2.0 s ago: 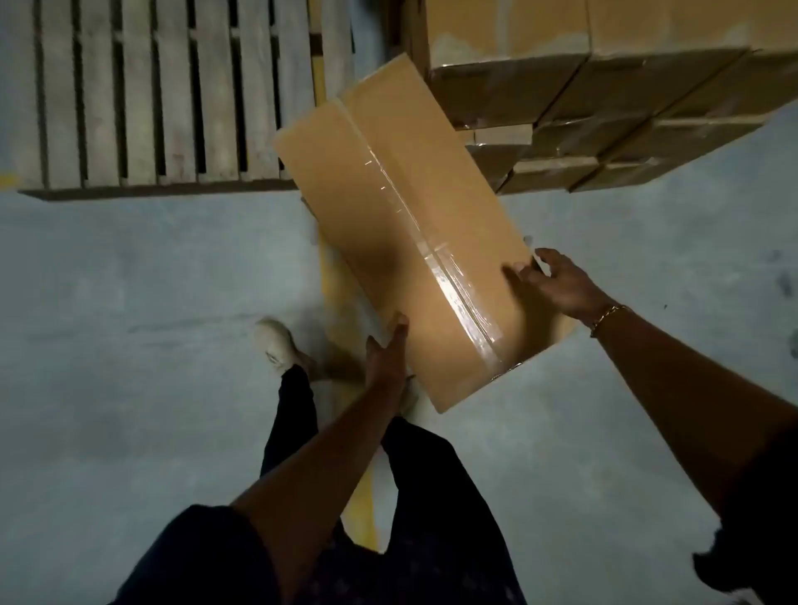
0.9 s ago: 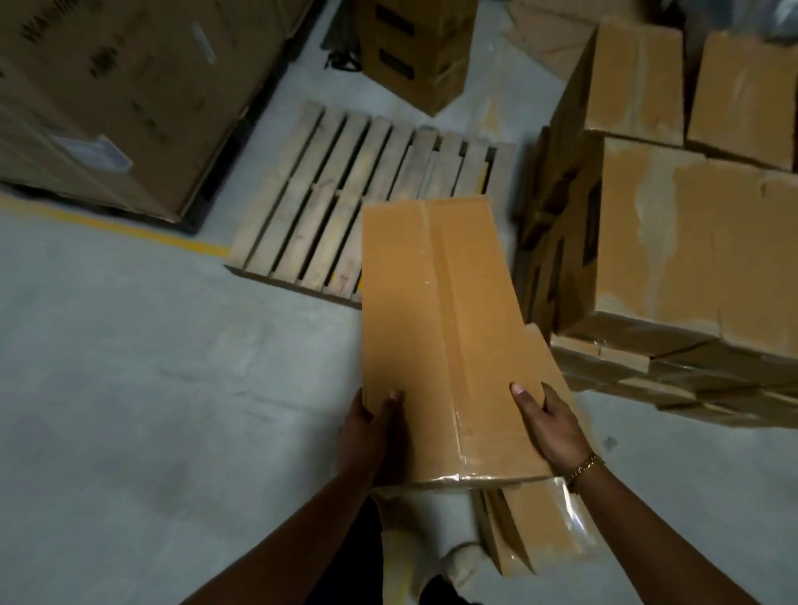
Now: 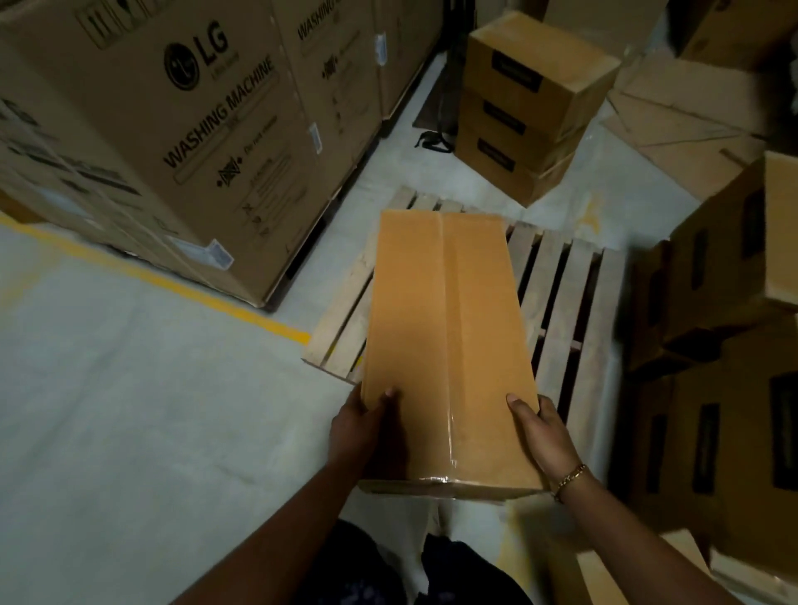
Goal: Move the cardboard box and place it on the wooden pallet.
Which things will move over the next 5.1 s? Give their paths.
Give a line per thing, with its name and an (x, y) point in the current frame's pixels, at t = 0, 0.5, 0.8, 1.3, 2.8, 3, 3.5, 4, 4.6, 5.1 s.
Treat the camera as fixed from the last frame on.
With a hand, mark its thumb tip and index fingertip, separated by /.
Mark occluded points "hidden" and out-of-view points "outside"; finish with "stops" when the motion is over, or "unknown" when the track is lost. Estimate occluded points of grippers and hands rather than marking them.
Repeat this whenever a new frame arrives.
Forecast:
cardboard box with clear tape: (450, 349) (412, 296) (403, 276) (427, 260) (414, 232) (414, 233) (414, 233) (409, 224) (402, 214) (402, 214)
left hand: (397, 382)/(378, 379) (330, 258)/(324, 262) (323, 212)/(318, 227) (354, 195)/(348, 199) (362, 206)/(362, 205) (365, 204)/(364, 204) (365, 207)/(363, 208) (365, 188)/(359, 193) (361, 157)/(352, 150) (373, 214)/(373, 194)
right hand: (511, 394)/(518, 395) (422, 282)/(438, 293) (398, 242)/(417, 262) (417, 211)/(431, 231) (403, 222)/(413, 226) (403, 221)/(412, 223) (402, 221)/(412, 223) (400, 202)/(421, 212) (410, 183)/(435, 183) (423, 261)/(457, 267)

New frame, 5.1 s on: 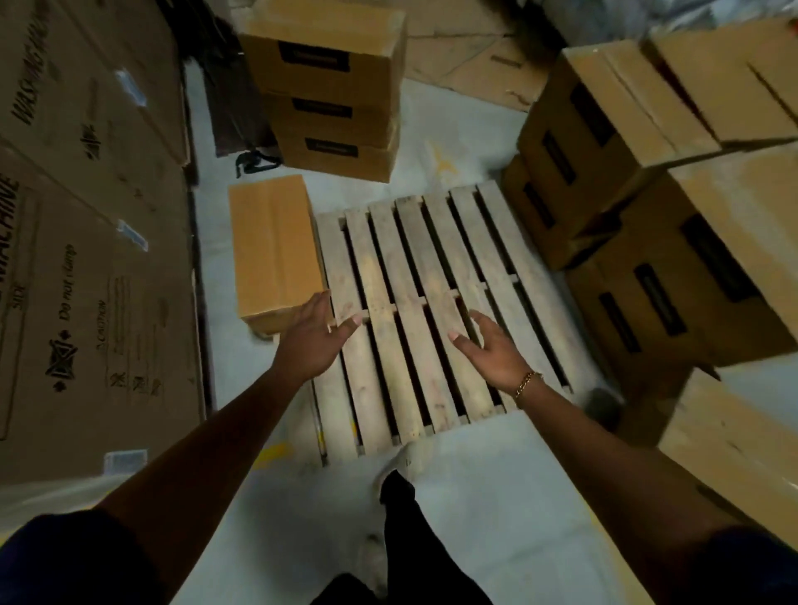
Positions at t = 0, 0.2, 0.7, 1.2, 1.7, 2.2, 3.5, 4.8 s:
cardboard box with torn pale patches: (736, 455) (736, 455) (736, 455) (736, 455) (736, 455) (731, 459) (671, 386) (458, 254)
left hand: (358, 315)/(326, 288) (428, 379)/(395, 340) (695, 495)/(639, 449) outside outside outside/(768, 540) (762, 480)/(692, 463) (445, 265)/(411, 268)
right hand: (450, 331)/(470, 309) (523, 397)/(538, 373) outside outside outside outside outside (536, 257)/(530, 253)

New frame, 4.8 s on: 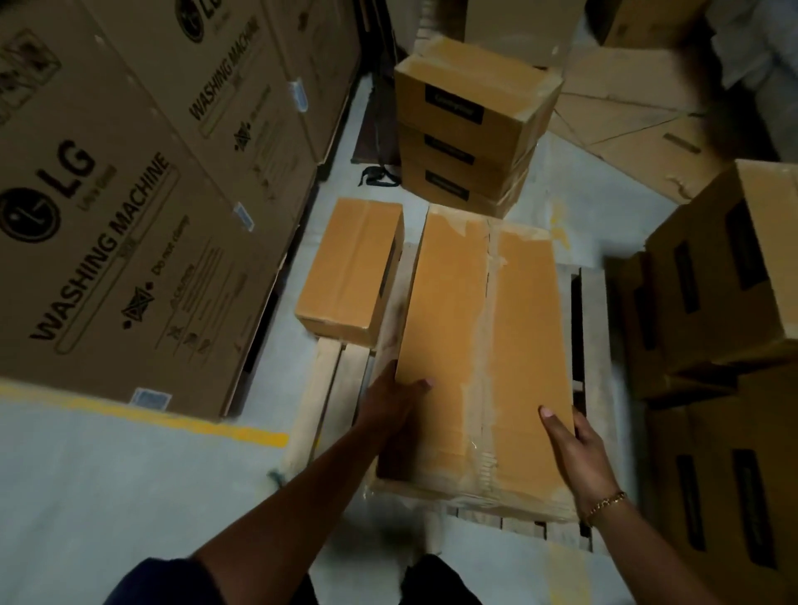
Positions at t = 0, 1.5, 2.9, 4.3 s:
cardboard box with torn pale patches: (481, 355) (414, 305) (413, 310) (419, 284)
left hand: (435, 375)/(411, 357) (380, 327)/(377, 317) (363, 362)/(354, 381) (373, 330)/(372, 339)
right hand: (543, 408)/(548, 397) (435, 327)/(447, 328) (428, 372)/(437, 387) (433, 339)/(438, 345)

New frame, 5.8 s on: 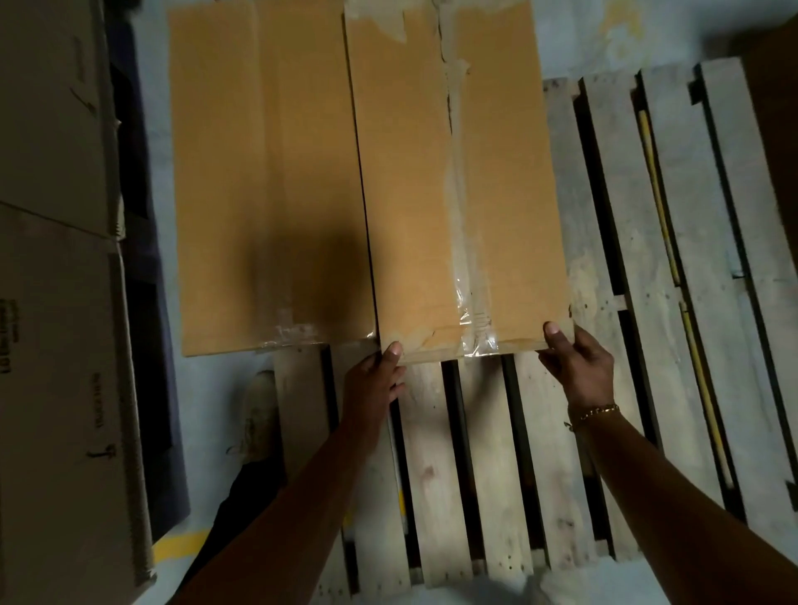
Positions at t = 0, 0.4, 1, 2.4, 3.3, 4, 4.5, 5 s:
cardboard box with clear tape: (272, 175) (272, 175) (272, 175) (279, 176) (277, 204) stops
cardboard box with torn pale patches: (459, 178) (454, 172) (446, 164) (465, 163) (450, 172) stops
left hand: (400, 348)/(403, 348) (393, 336)/(397, 338) (291, 305)/(279, 318) (251, 304)/(203, 297) (431, 357)/(325, 252) unknown
right hand: (553, 327)/(552, 318) (550, 316)/(548, 306) (535, 304)/(552, 297) (547, 290)/(549, 282) outside unknown

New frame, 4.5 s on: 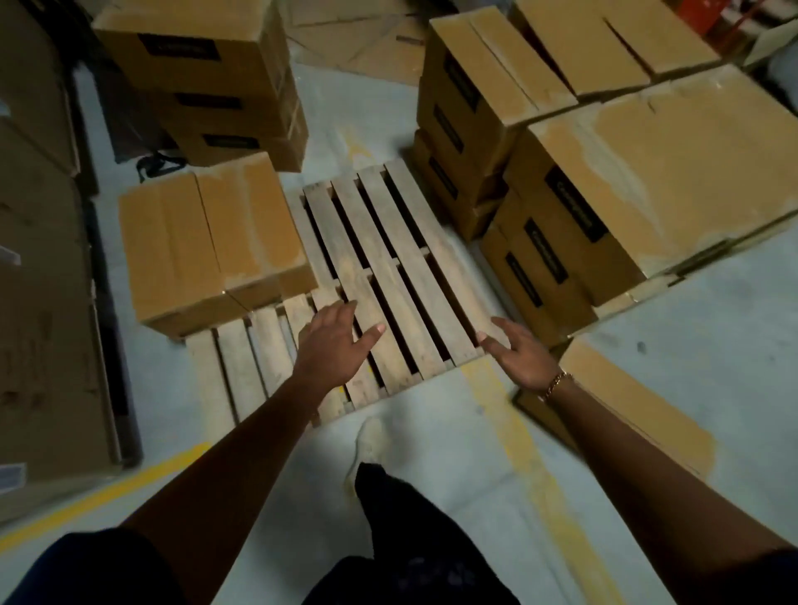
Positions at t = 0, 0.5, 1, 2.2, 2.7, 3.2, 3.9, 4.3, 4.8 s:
cardboard box with clear tape: (630, 412) (630, 412) (630, 412) (613, 418) (642, 445) (540, 389) (444, 263) (391, 235) (355, 225)
left hand: (383, 322)/(354, 300) (550, 427)/(504, 409) (740, 462)/(683, 474) (662, 477)/(658, 482) (672, 510)/(649, 501) (553, 454)/(536, 448) (452, 302)/(433, 302) (382, 272)/(366, 272) (341, 253)/(330, 253)
right hand: (479, 334)/(490, 319) (646, 420)/(641, 408) (790, 452)/(775, 449) (685, 430)/(678, 426) (712, 454)/(696, 438) (610, 401)/(598, 383) (505, 271)/(499, 262) (444, 242)/(441, 235) (396, 230)/(394, 225)

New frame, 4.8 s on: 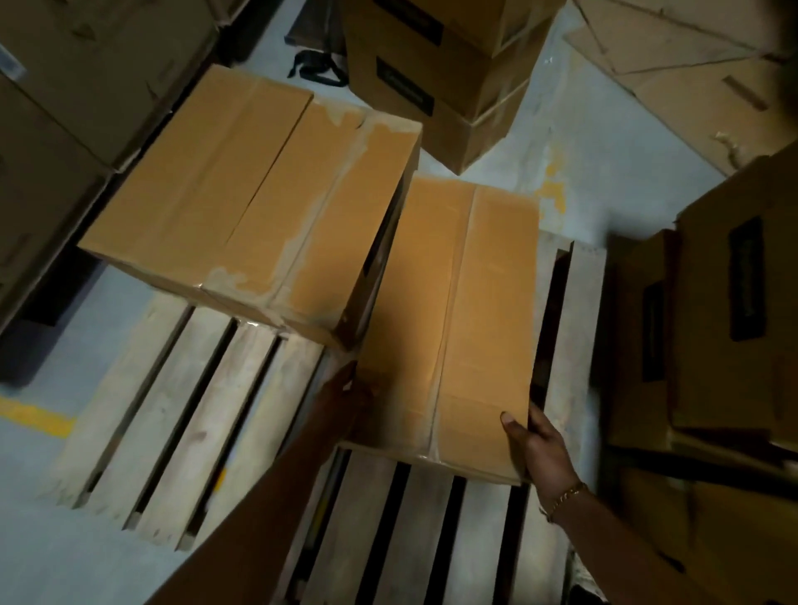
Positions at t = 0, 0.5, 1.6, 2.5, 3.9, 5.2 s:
cardboard box with clear tape: (451, 327) (435, 297) (443, 249) (429, 252) stops
cardboard box with split top seam: outside outside outside outside outside (620, 286)
left hand: (377, 381)/(366, 357) (357, 355)/(347, 334) (368, 322)/(351, 328) (418, 335)/(398, 330) outside (591, 351)/(559, 308)
right hand: (505, 415)/(510, 393) (469, 380)/(481, 361) (471, 334)/(475, 329) (577, 361)/(593, 352) outside (721, 364)/(739, 368)

